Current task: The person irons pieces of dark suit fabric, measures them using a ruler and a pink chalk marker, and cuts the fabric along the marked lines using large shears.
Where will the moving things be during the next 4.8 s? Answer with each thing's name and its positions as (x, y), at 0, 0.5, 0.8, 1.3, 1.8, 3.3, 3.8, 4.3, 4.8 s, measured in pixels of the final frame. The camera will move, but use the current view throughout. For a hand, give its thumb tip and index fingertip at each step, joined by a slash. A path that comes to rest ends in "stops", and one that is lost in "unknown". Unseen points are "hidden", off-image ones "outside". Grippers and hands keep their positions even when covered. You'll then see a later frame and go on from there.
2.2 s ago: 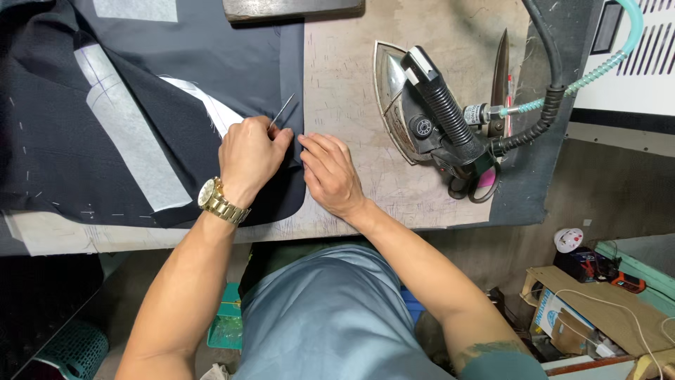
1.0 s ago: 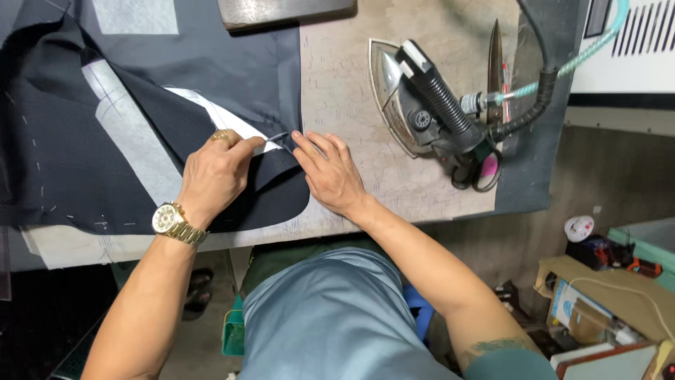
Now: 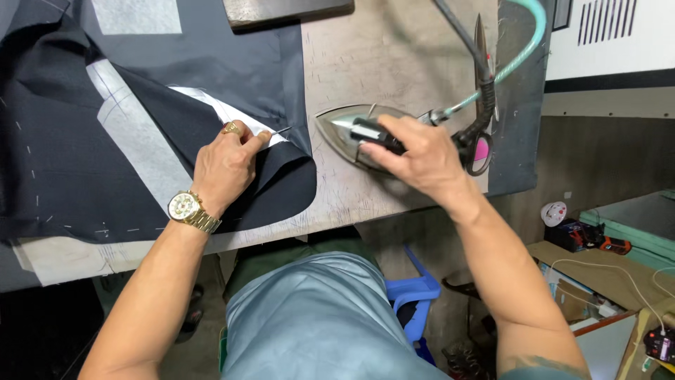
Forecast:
steam iron with black handle: (382, 142) (360, 154) (356, 156) (354, 162) (353, 163) (362, 154) (353, 156) (361, 144) (341, 130)
thin metal awl: (278, 132) (278, 131) (278, 131) (286, 109) (291, 108) (281, 131) stops
left hand: (253, 145)/(266, 142) (253, 143)/(269, 138) (253, 142)/(268, 138) (258, 114)/(277, 111) (262, 113)/(280, 111) (257, 141)/(270, 134) (254, 141)/(267, 133) stops
right hand: (366, 151)/(376, 125) (335, 163)/(354, 137) (330, 162)/(350, 143) (332, 166)/(351, 146) (329, 167)/(349, 148) (346, 145)/(365, 137) (326, 160)/(348, 145) (343, 136)/(363, 131) (311, 121)/(336, 110)

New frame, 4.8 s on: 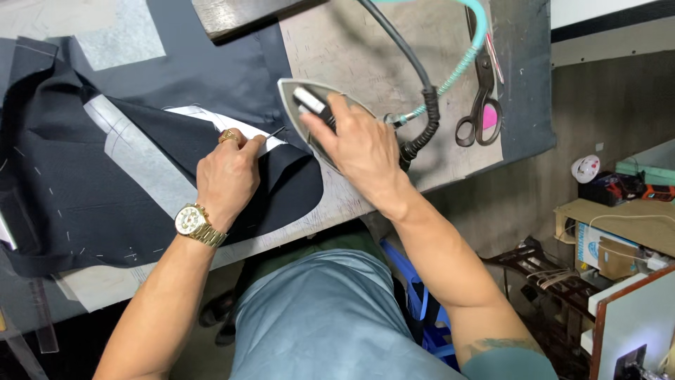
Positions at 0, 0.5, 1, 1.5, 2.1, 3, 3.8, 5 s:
steam iron with black handle: (335, 123) (389, 131) (347, 123) (363, 119) (350, 137) (434, 15) stops
dark suit jacket panel with lining: (163, 142) (162, 141) (162, 140) (161, 141) (164, 143) (141, 126) (141, 126) (148, 142)
thin metal awl: (273, 134) (273, 117) (275, 120) (267, 122) (276, 135) (206, 106) hidden outside
dark wooden tailor's block: (256, 15) (256, 15) (256, 15) (256, 15) (256, 15) (256, 15) outside outside
left hand: (250, 151)/(265, 140) (249, 129)/(264, 120) (254, 133)/(268, 123) (244, 140)/(257, 131) (254, 150)/(267, 140) (191, 126)/(196, 116) (95, 127)/(100, 114) (238, 250)/(206, 226)
right hand: (302, 120)/(327, 104) (372, 114)/(385, 112) (318, 118)/(336, 112) (332, 110)/(352, 103) (326, 138)/(340, 129) (428, 61)/(432, 25) outside (323, 204)/(301, 181)

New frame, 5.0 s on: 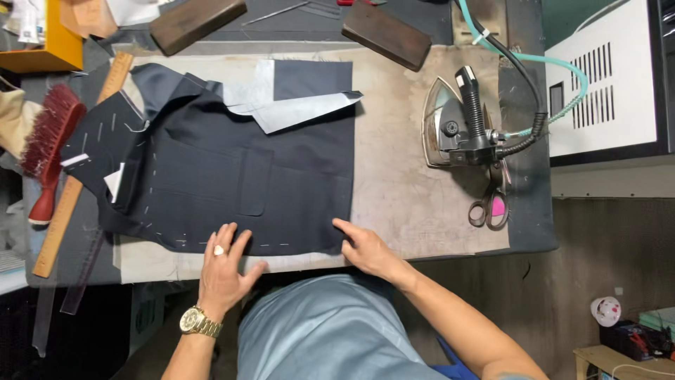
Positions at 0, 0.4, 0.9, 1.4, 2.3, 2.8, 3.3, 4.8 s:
dark suit jacket panel with lining: (227, 164) (250, 180) (246, 213) (252, 147) (256, 134) (254, 148) (259, 152) (253, 161)
left hand: (264, 263)/(249, 232) (118, 242)/(143, 218) (115, 161)/(118, 154) (159, 74)/(151, 46) (366, 166)/(375, 155) (330, 149)/(334, 132) (321, 188)/(328, 176) (240, 183)/(244, 174)
right hand: (346, 243)/(332, 219) (413, 226)/(395, 216) (400, 143)/(431, 160) (340, 77)/(340, 68) (401, 223)/(401, 218) (433, 194)/(431, 183) (448, 147)/(454, 142) (314, 215)/(307, 206)

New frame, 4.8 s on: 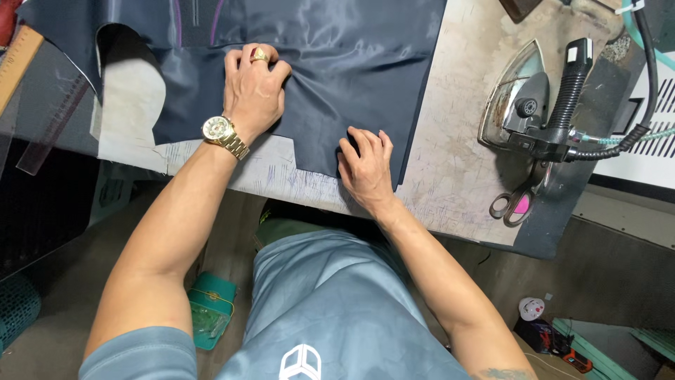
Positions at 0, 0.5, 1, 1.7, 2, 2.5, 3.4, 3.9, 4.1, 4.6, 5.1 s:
steam iron with black handle: (538, 106) (538, 106) (538, 106) (538, 106) (538, 106) (538, 106) (468, 84) (469, 71) (479, 51) (462, 95) (457, 110)
dark suit jacket panel with lining: (290, 63) (281, 60) (275, 57) (266, 58) stops
left hand: (271, 86)/(280, 77) (306, 114)/(315, 107) (332, 152)/(340, 143) (386, 177)/(395, 172) (393, 179)/(402, 173) (394, 185)/(406, 173) (392, 185)/(403, 178) (397, 186)/(405, 178) (396, 186)/(404, 178) (394, 186)/(404, 182) (392, 191)/(402, 181)
right hand: (344, 154)/(342, 142) (341, 154)/(342, 143) (360, 174)/(364, 166) (389, 199)/(393, 191) (465, 168)/(465, 162) (546, 118)/(563, 98) (471, 47)/(486, 71) (481, 35)/(484, 50) (493, 6)/(506, 26) (465, 79)/(488, 92) (455, 107)/(471, 107)

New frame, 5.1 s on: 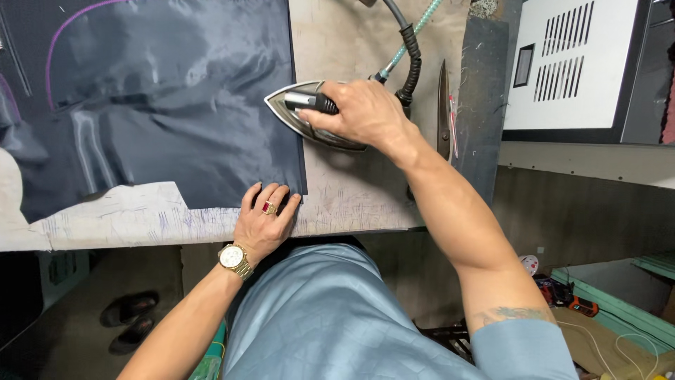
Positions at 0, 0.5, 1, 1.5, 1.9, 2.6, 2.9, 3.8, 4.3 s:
steam iron with black handle: (325, 113) (330, 168) (337, 199) (326, 128) (366, 86) (417, 91) stops
dark suit jacket panel with lining: (146, 100) (146, 100) (146, 100) (146, 100) (146, 100) (146, 100) (146, 100) (146, 100) (159, 96)
left hand: (291, 208)/(298, 196) (282, 212)/(289, 209) (235, 195)/(242, 189) (228, 196)/(235, 188) (225, 194)/(231, 185) (219, 91)/(215, 63) (256, 136)/(261, 118) (3, 80)/(4, 61) outside
right hand: (305, 114)/(332, 107) (308, 186)/(338, 175) (317, 222)/(342, 205) (306, 119)/(338, 119) (353, 60)/(365, 74) (398, 128)/(412, 102) (408, 130)/(412, 105) (315, 130)/(312, 123) outside

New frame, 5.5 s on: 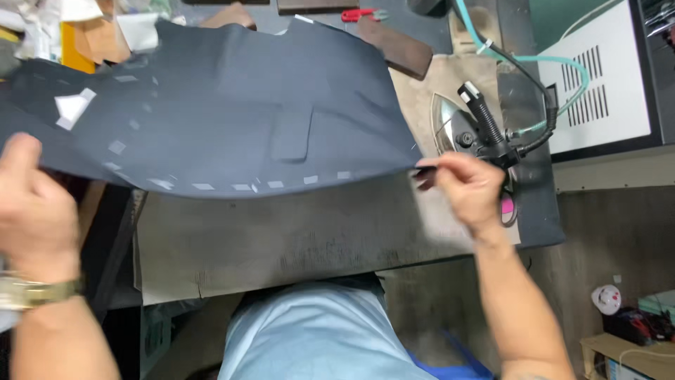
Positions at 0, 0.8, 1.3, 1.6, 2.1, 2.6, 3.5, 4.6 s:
dark suit jacket panel with lining: (227, 116) (235, 179) (235, 165) (235, 165) (235, 165) (235, 165) (243, 168) (237, 158)
right hand: (430, 168)/(424, 164) (374, 217)/(380, 207) (334, 145)/(333, 138) (344, 166)/(345, 157) (337, 192)/(340, 183) (335, 201)/(339, 192) (333, 191)/(334, 188) (341, 191)/(346, 183)

